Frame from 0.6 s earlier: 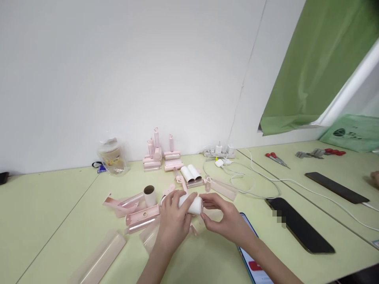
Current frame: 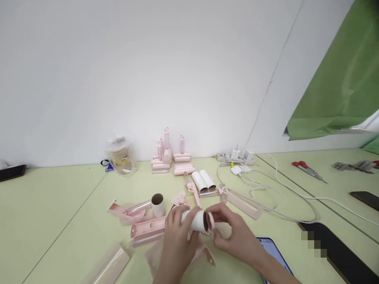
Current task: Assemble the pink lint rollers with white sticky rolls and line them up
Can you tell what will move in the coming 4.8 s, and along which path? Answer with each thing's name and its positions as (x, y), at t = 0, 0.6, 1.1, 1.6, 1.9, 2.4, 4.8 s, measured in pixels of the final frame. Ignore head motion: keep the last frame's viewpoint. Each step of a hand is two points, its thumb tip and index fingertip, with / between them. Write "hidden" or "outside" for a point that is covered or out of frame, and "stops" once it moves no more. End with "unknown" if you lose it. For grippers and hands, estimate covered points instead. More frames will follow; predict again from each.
white sticky roll: (195, 220) (186, 214) (191, 218) (162, 217) (192, 198) (194, 196) (183, 191)
round pink end cap: (211, 223) (212, 221) (218, 226) (229, 214) (207, 204) (209, 214) (209, 214)
left hand: (193, 225)/(200, 209) (179, 212)/(175, 198) (186, 218)/(183, 201) (164, 209)/(156, 199) (194, 206)/(193, 193) (200, 222)/(195, 197) unknown
right hand: (217, 233)/(208, 215) (203, 222)/(200, 218) (210, 231)/(204, 223) (229, 213)/(222, 207) (211, 209)/(204, 204) (234, 238)/(221, 208) (170, 143)/(171, 142)

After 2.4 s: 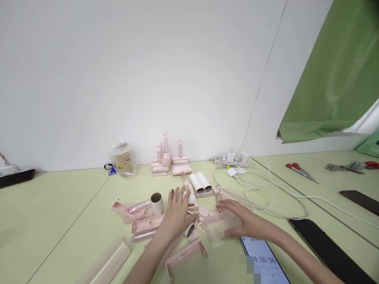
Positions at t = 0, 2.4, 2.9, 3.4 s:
white sticky roll: (191, 196) (180, 191) stops
pink lint roller frame with handle: (166, 155) (169, 153) (189, 236) (228, 236)
translucent pink roller cover: hidden (168, 160) (165, 192) (159, 252)
white sticky roll: hidden hidden (167, 238) (213, 236)
translucent pink roller cover: (222, 226) hidden (197, 210) hidden
right hand: (226, 232)/(215, 205) (168, 147)/(169, 146) (197, 230)/(194, 233) (240, 218)/(235, 222)

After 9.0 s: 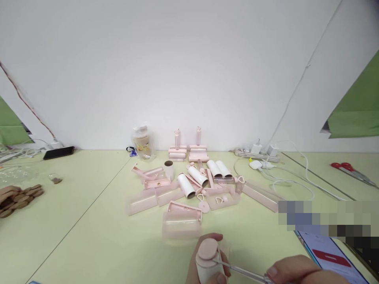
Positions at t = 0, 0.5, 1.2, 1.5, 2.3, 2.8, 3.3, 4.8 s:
pink lint roller frame with handle: hidden (228, 264) (241, 240) (227, 193) (227, 171) (203, 177) (218, 190) (218, 190)
white sticky roll: hidden (211, 272) (222, 241) (205, 194) (161, 174) (190, 177) (195, 181) (195, 174)
clear-handled screwdriver: hidden hidden (260, 254) (254, 205) (237, 167) (218, 168) (211, 171) (235, 169)

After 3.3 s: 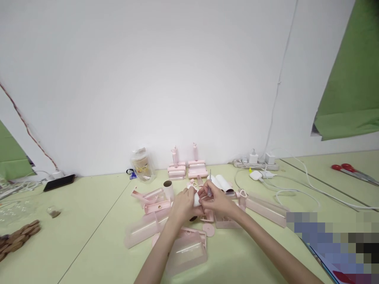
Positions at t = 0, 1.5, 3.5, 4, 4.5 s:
white sticky roll: (196, 200) (196, 192) hidden (190, 190) (190, 190)
clear-handled screwdriver: (210, 188) (234, 184) hidden hidden hidden
pink lint roller frame with handle: (176, 165) (176, 165) (176, 165) (176, 165) (180, 151)
translucent pink roller cover: hidden hidden (177, 175) (177, 175) (187, 161)
left hand: (198, 207)/(196, 197) (211, 199)/(204, 191) (203, 195)/(201, 189) (180, 158)/(176, 156) (175, 139)/(174, 142)
right hand: (203, 201)/(208, 194) (224, 186)/(229, 194) (220, 201)/(222, 205) unknown

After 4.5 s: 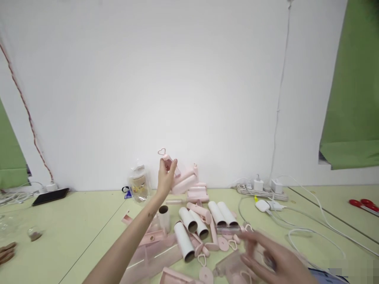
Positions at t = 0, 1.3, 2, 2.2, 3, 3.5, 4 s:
clear-handled screwdriver: hidden outside outside outside outside (243, 281) (229, 225)
pink lint roller frame with handle: (179, 175) outside outside outside outside (219, 249) (215, 247)
white sticky roll: (185, 184) outside outside outside outside (207, 248) (190, 247)
translucent pink roller cover: (185, 186) hidden hidden (223, 276) stops
left hand: (175, 161)/(174, 163) (175, 255)/(181, 267) outside/(225, 269) outside outside (215, 231)/(200, 228) (181, 220)/(179, 222)

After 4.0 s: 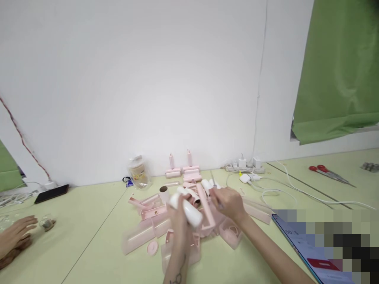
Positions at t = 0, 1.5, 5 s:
clear-handled screwdriver: (216, 191) (222, 182) hidden
pink lint roller frame with handle: (205, 207) (208, 186) hidden
white sticky roll: (187, 210) (189, 195) (194, 201)
left hand: (178, 192)/(177, 195) (196, 200)/(190, 200) unknown
right hand: (215, 187)/(217, 197) (214, 176)/(216, 186) unknown

